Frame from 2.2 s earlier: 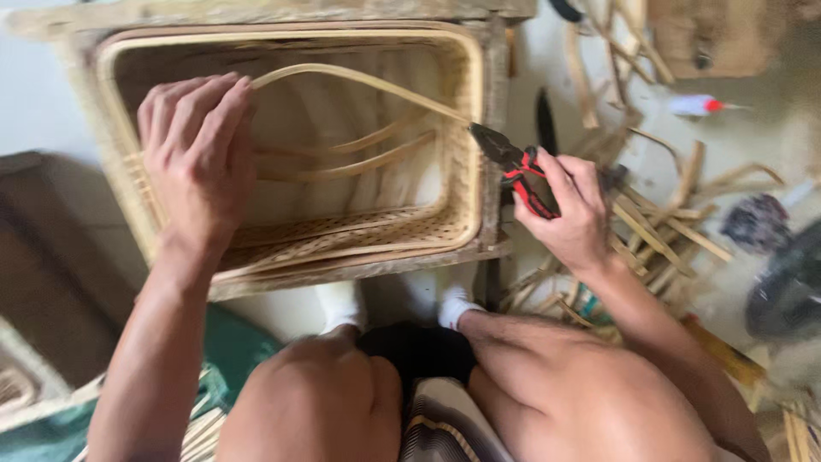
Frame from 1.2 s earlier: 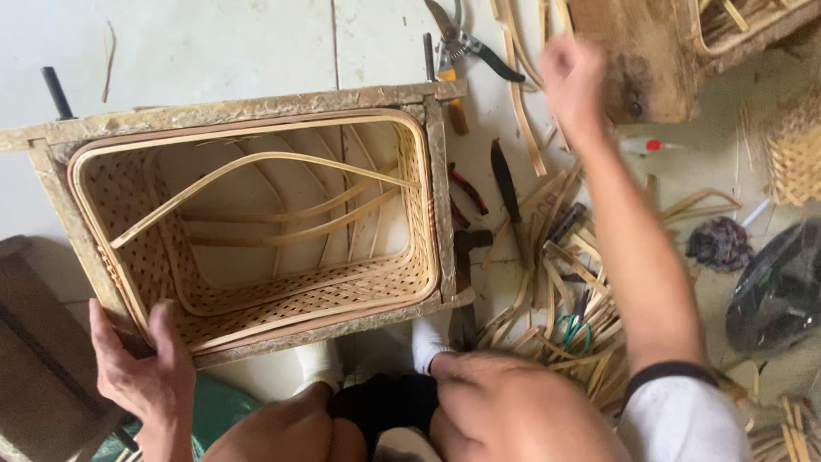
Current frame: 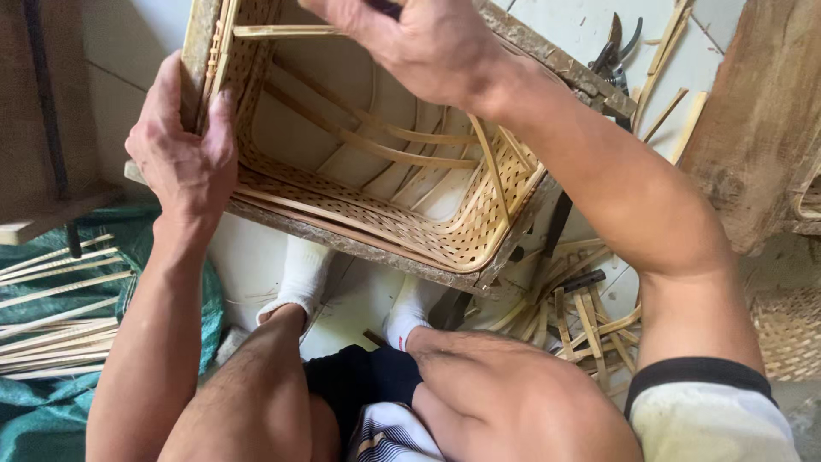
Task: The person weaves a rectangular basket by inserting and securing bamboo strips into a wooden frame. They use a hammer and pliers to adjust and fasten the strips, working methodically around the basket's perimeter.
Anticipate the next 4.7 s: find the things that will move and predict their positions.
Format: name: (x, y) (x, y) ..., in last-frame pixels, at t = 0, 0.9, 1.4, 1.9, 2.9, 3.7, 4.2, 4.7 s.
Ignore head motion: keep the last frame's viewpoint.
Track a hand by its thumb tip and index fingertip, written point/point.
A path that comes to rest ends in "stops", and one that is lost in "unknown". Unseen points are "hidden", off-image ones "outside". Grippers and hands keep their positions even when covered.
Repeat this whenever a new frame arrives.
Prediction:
thin arched bamboo strip: (477, 128) (434, 114) (419, 124) (382, 122) stops
left hand: (214, 104)/(184, 58) (219, 86)/(177, 24) (225, 122)/(233, 64) (206, 121)/(166, 76) (363, 269)/(391, 247) (363, 119)/(383, 96) (339, 30)/outside (374, 44)/outside
right hand: (446, 403)/(448, 374) (295, 72)/(273, 46) (285, 99)/(257, 84) (675, 74)/(670, 73) (444, 308)/(452, 271) (534, 232)/(539, 227) (489, 121)/(454, 120) (450, 32)/(413, 57)

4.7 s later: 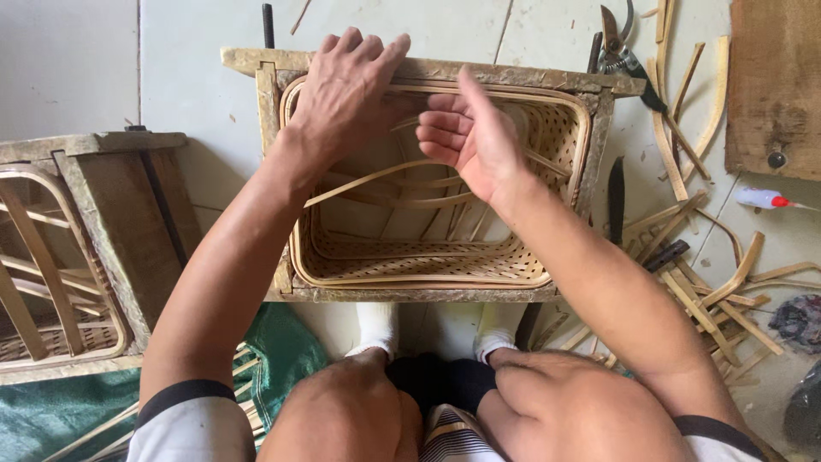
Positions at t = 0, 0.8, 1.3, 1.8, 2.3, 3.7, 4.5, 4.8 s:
hammer: (568, 277) (568, 277) (568, 277) (568, 277) (609, 278) (304, 94) (741, 100) (658, 158)
left hand: (403, 105)/(400, 31) (420, 79)/(431, 44) (401, 87)/(424, 59) (416, 97)/(412, 43) (431, 110)/(444, 23) (451, 51)/(444, 26) (516, 116)/(505, 34) (527, 104)/(491, 78)
right hand: (464, 74)/(438, 104) (463, 96)/(450, 112) (708, 150)/(693, 162) (576, 261)/(584, 250) (599, 295)/(605, 287) (345, 121)/(331, 75) (725, 128)/(702, 137) (636, 180)/(629, 162)

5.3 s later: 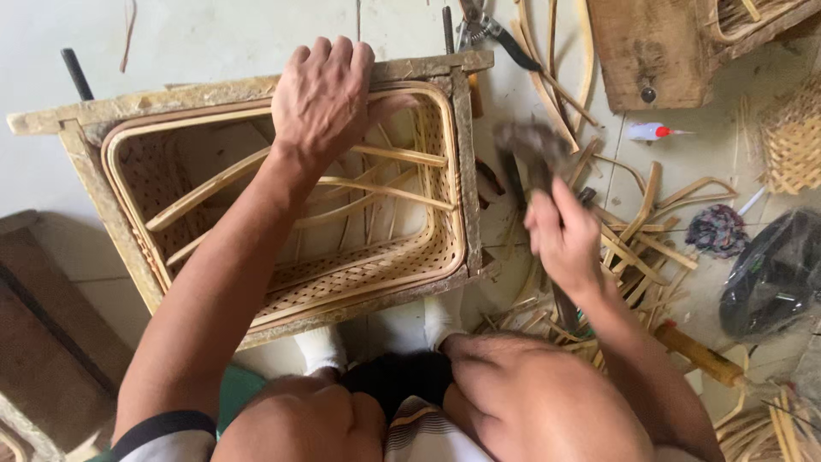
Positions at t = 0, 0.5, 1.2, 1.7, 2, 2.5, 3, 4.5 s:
hammer: (541, 186) (524, 277) (483, 275) stops
curved bamboo strip: hidden hidden hidden (514, 1) (452, 37) (220, 172) (248, 204) (322, 210)
short flat bamboo strip: (545, 92) (545, 92) (545, 92) (545, 92) (545, 92) (545, 92) hidden (527, 87)
left hand: (403, 102)/(348, 63) (401, 101)/(348, 67) (383, 109)/(332, 62) (374, 112)/(324, 64) (288, 114)/(252, 54) (195, 279)/(138, 270) (193, 269)/(140, 262) (327, 310)/(311, 268)
right hand: (535, 197)/(532, 171) (521, 295)/(537, 282) (517, 233)/(517, 223) (511, 9)/(524, 3) outside (228, 176)/(204, 174) (242, 222)/(192, 215) (522, 24)/(541, 26)

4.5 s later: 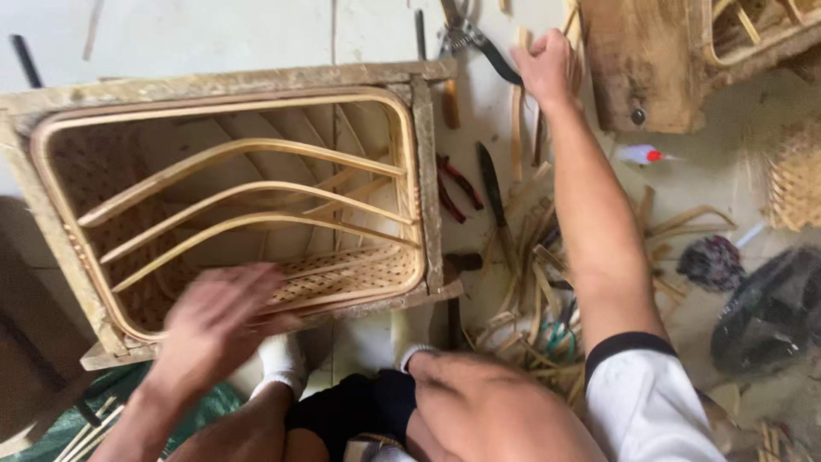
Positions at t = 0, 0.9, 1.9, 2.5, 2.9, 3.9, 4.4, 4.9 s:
short flat bamboo strip: (518, 103) (459, 209) (403, 215) (407, 220) (402, 230) (387, 188) stops
short bent bamboo strip: (533, 89) (533, 89) (533, 89) (533, 89) (533, 89) (533, 89) (546, 48) (458, 204)
left hand: (280, 320)/(265, 277) (306, 310)/(321, 280) (316, 312)/(325, 293) (335, 102)/(369, 81) (340, 113)/(345, 52) (320, 127)/(269, 67) (310, 122)/(272, 84) unknown
right hand: (513, 39)/(533, 42) (443, 128)/(429, 103) (374, 133)/(373, 100) (375, 137)/(376, 113) (369, 141)/(370, 116) (541, 149)/(549, 136) (532, 51)/(546, 59) (497, 97)/(501, 72)

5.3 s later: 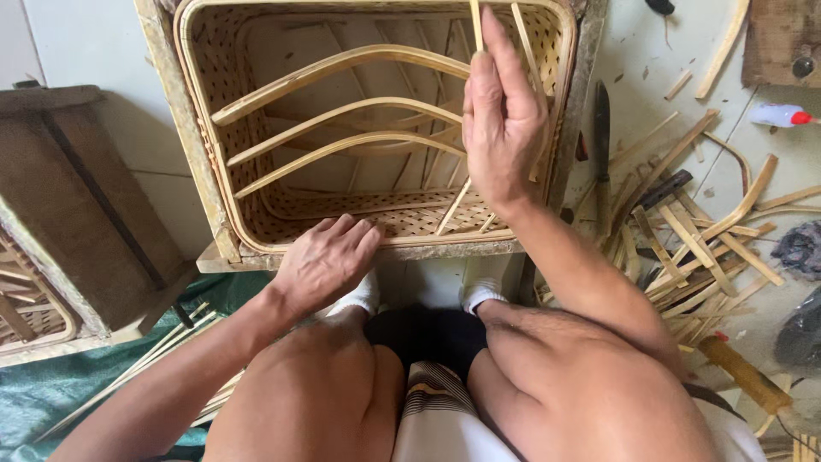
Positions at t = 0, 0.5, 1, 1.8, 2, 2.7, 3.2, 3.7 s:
hammer: (536, 249) (536, 249) (536, 249) (536, 249) (549, 235) (539, 253) (446, 258) (331, 268)
left hand: (366, 255)/(368, 236) (366, 248)/(368, 236) (413, 58)/outside (371, 35)/outside (327, 185)/(354, 154) (316, 263)/(350, 233) (326, 259)/(354, 226) (235, 220)/(231, 200)
right hand: (483, 66)/(489, 24) (498, 68)/(507, 20) (463, 66)/(466, 24) (673, 166)/(662, 159) (538, 240)/(548, 214) (539, 272)/(538, 257) (458, 257)/(432, 225) (349, 270)/(314, 239)

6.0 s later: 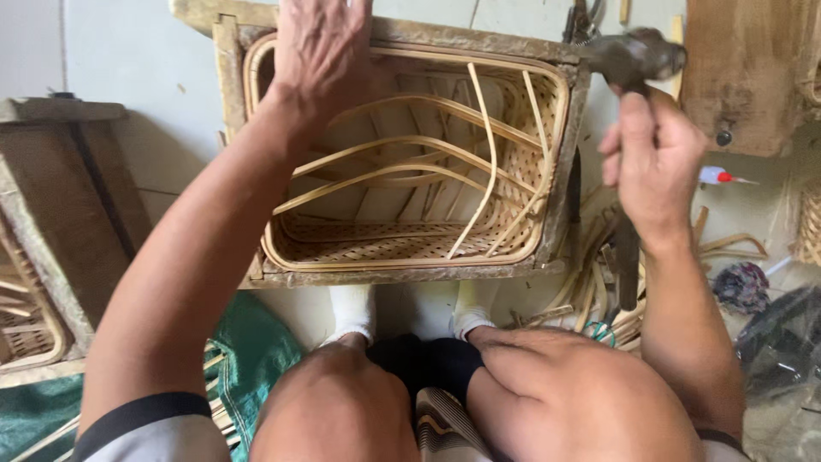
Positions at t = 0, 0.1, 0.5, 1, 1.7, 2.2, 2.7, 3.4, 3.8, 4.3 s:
hammer: (632, 109) (659, 122) (571, 116) (470, 88) (291, 45) (556, 13) (477, 76) (592, 128) (549, 75) (643, 157)
left hand: (382, 60)/outside (379, 56)/outside (399, 61)/outside (405, 58)/(366, 14) (425, 24)/(409, 15) (390, 40)/outside (406, 77)/(389, 16) (435, 70)/(416, 32) (442, 78)/(417, 37) (416, 57)/(413, 33)
right hand: (632, 100)/(611, 116) (653, 109)/(639, 136) (564, 131)/(552, 103) (461, 88)/(454, 56) (279, 49)/(280, 21) (548, 12)/(528, 17) (478, 84)/(468, 67) (587, 123)/(571, 116) (543, 81)/(524, 80) (627, 152)/(609, 164)

